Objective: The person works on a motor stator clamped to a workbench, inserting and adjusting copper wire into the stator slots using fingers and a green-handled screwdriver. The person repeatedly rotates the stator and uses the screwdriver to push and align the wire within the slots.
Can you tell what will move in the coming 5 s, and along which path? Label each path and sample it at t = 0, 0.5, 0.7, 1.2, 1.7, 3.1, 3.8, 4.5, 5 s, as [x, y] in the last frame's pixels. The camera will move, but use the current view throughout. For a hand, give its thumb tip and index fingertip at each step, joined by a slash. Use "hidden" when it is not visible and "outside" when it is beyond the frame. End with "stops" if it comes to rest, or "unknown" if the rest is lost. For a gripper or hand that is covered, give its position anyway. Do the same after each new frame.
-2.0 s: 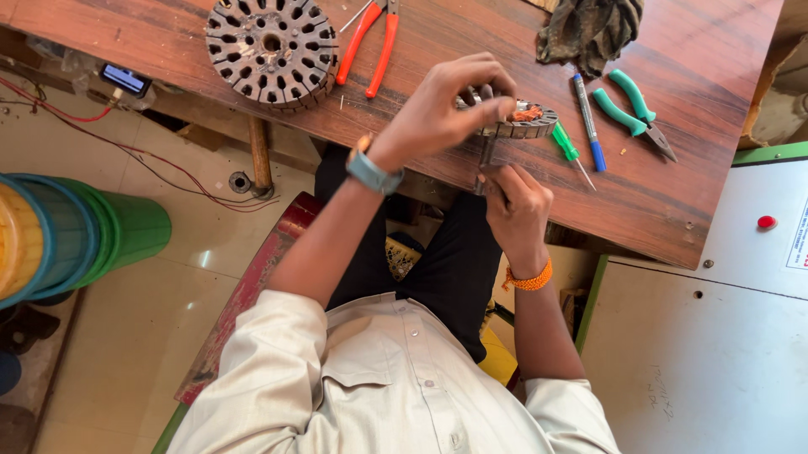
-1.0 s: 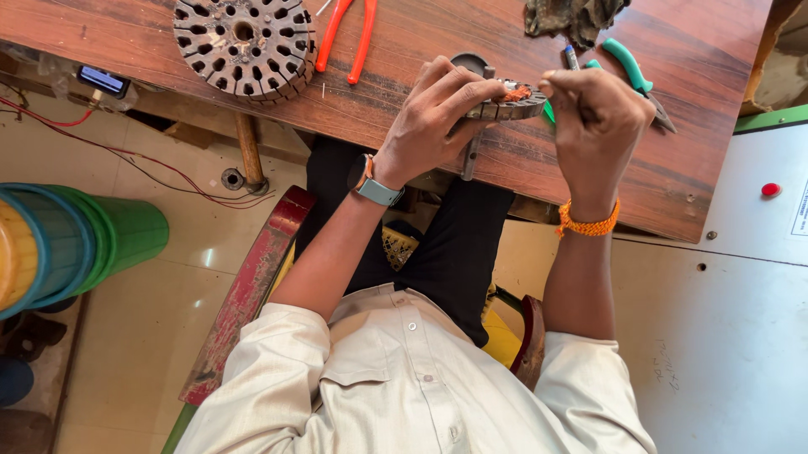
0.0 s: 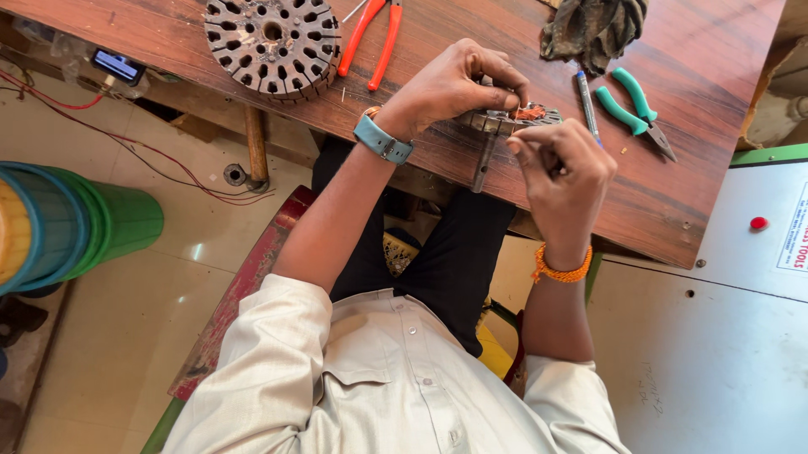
motor stator with copper windings and shaft: [513, 120] [513, 122] [515, 122] [513, 120] [516, 120] [515, 118] [497, 182] [502, 83] [471, 76]
left hand: [512, 106]/[526, 93] [510, 143]/[524, 96] [507, 139]/[521, 102] [500, 135]/[508, 98] [506, 136]/[513, 101] [515, 105]/[527, 97] [476, 229]/[538, 173] [505, 84]/[515, 27] [470, 81]/[465, 59]
right hand: [514, 136]/[525, 136] [493, 177]/[496, 174] [523, 179]/[527, 176] [545, 116]/[557, 118] [557, 120]/[570, 123] [522, 138]/[529, 139] [467, 202]/[467, 189] [502, 143]/[499, 137] [499, 157]/[495, 123]

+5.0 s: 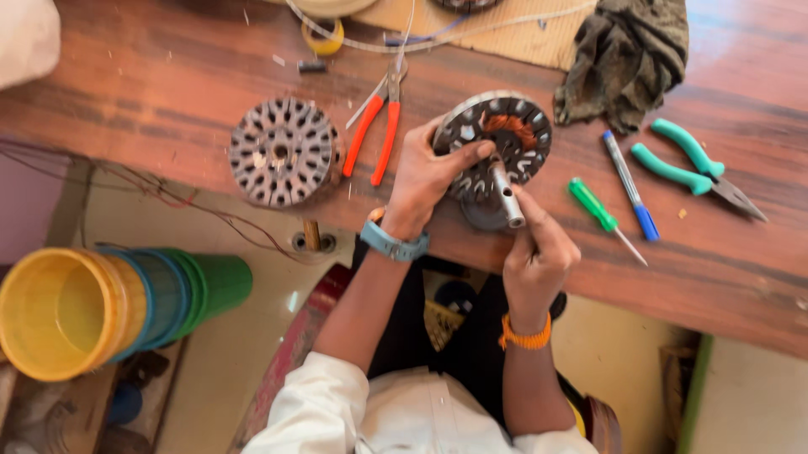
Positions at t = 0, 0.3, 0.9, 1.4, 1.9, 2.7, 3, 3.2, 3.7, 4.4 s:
motor stator with copper windings and shaft: [494, 144] [477, 159] [462, 159] [465, 156] [462, 158] [520, 149] [533, 157] [537, 155] [518, 152] [525, 161]
green-handled screwdriver: [607, 221] [607, 221] [607, 221] [607, 221] [607, 221] [607, 221] [607, 221] [607, 221] [649, 293] [523, 285]
left hand: [492, 150]/[487, 127] [464, 156]/[462, 135] [454, 151]/[442, 110] [458, 152]/[449, 106] [453, 152]/[446, 127] [520, 166]/[531, 117] [525, 170]/[546, 131] [531, 167]/[553, 126] [511, 167]/[530, 122] [528, 177]/[532, 138]
right hand: [535, 221]/[522, 189] [506, 229]/[499, 200] [488, 231]/[481, 202] [490, 233]/[478, 205] [489, 231]/[480, 205] [572, 204]/[569, 192] [589, 197]/[612, 166] [597, 188]/[619, 163] [672, 245]/[691, 209] [544, 205]/[557, 204]

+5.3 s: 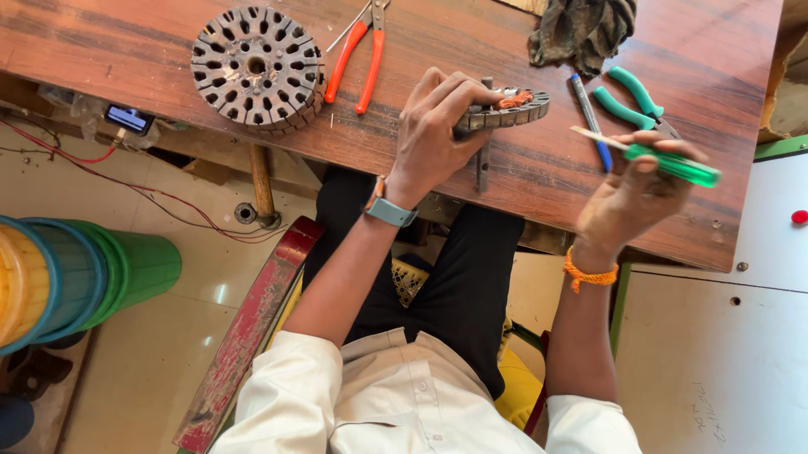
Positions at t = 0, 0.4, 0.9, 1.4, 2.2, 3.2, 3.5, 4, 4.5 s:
motor stator with copper windings and shaft: [500, 111] [499, 116] [496, 126] [502, 140] stops
green-handled screwdriver: [645, 155] [594, 146] [655, 165] [595, 109] [596, 109] [569, 124] [539, 127] [551, 105] [555, 109]
left hand: [496, 123]/[499, 92] [507, 142]/[507, 91] [496, 159]/[506, 106] [509, 178]/[505, 94] [521, 186]/[494, 80] [517, 181]/[502, 90] [518, 174]/[523, 132] [526, 167]/[528, 124] [522, 169]/[524, 126]
right hand: [637, 159]/[653, 146] [578, 154]/[592, 142] [651, 185]/[670, 171] [589, 180]/[619, 149] [595, 175]/[622, 145] [565, 178]/[579, 154] [556, 176]/[551, 167] [572, 149]/[575, 135] [570, 157]/[580, 138]

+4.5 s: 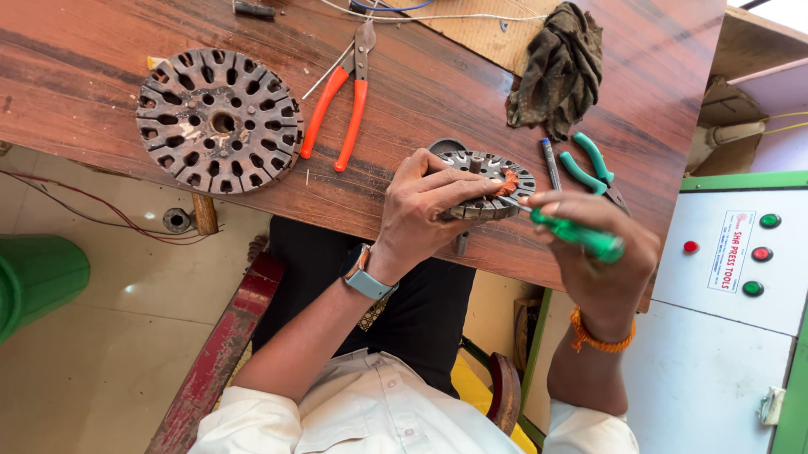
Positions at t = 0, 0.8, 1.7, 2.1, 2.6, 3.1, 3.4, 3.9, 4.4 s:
green-handled screwdriver: [559, 227] [561, 229] [579, 223] [580, 188] [585, 206] [591, 222] [570, 225] [585, 216] [582, 189]
right hand: [541, 219]/[553, 205] [532, 217]/[548, 205] [565, 217]/[582, 201] [583, 190]/[586, 172] [589, 206]/[590, 191] [582, 223]/[601, 207] [558, 221]/[575, 208] [578, 212]/[590, 196] [580, 189]/[586, 177]

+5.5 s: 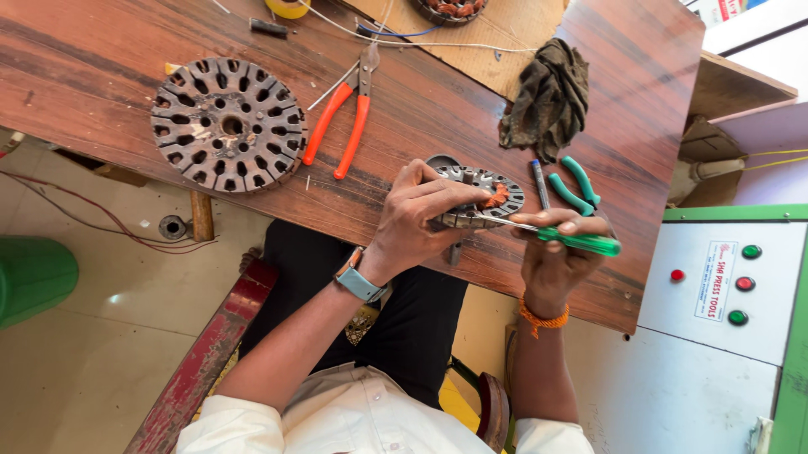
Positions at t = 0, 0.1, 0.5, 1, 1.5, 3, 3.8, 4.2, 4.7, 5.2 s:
green-handled screwdriver: [550, 233] [562, 237] [580, 249] [572, 239] [554, 236] [506, 221] [555, 203] [563, 197] [549, 235] [535, 245]
left hand: [479, 230]/[486, 193] [477, 230]/[486, 193] [478, 230]/[489, 195] [481, 229]/[491, 191] [480, 227]/[490, 190] [479, 224]/[490, 190] [471, 220]/[483, 185] [467, 223]/[480, 184] [469, 195]/[461, 178] [453, 214]/[453, 198]
right hand: [558, 240]/[565, 226] [571, 242]/[576, 225] [575, 252]/[590, 236] [561, 238]/[575, 225] [535, 233]/[550, 223] [500, 210]/[502, 193] [540, 201]/[544, 185] [552, 200]/[553, 182] [544, 230]/[541, 224] [523, 241]/[525, 234]

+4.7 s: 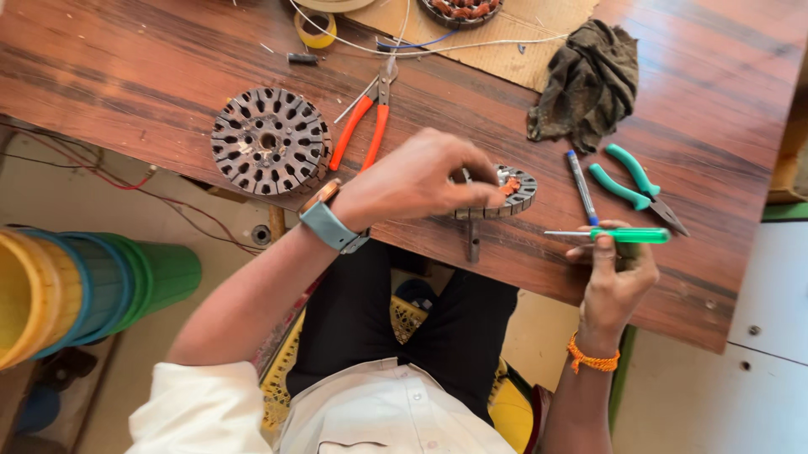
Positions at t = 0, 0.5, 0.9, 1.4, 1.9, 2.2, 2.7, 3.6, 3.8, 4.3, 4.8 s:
motor stator with copper windings and shaft: [487, 192] [482, 197] [485, 202] [479, 202] [475, 201] [474, 206] [476, 204] [484, 194] [484, 194] [493, 186] [490, 183]
green-handled screwdriver: [607, 235] [588, 243] [593, 245] [592, 244] [584, 247] [583, 250] [583, 249] [581, 234] [575, 218] [543, 174] [543, 174]
left hand: [496, 192]/[493, 177] [479, 211]/[484, 196] [493, 216]/[481, 209] [482, 206]/[476, 195] [475, 207]/[464, 196] [464, 214]/[461, 192] [476, 221]/[455, 195] [479, 283]/[520, 204] [482, 265]/[509, 182] [491, 203]/[504, 153] [480, 209]/[482, 156]
right hand: [603, 229]/[602, 223] [577, 242]/[582, 234] [587, 242]/[590, 239] [585, 243]/[590, 237] [574, 248]/[578, 242] [571, 251]/[576, 248] [573, 252]/[576, 249] [581, 233]/[578, 233] [581, 214]/[570, 228] [511, 222]/[511, 221] [469, 214]/[484, 201]

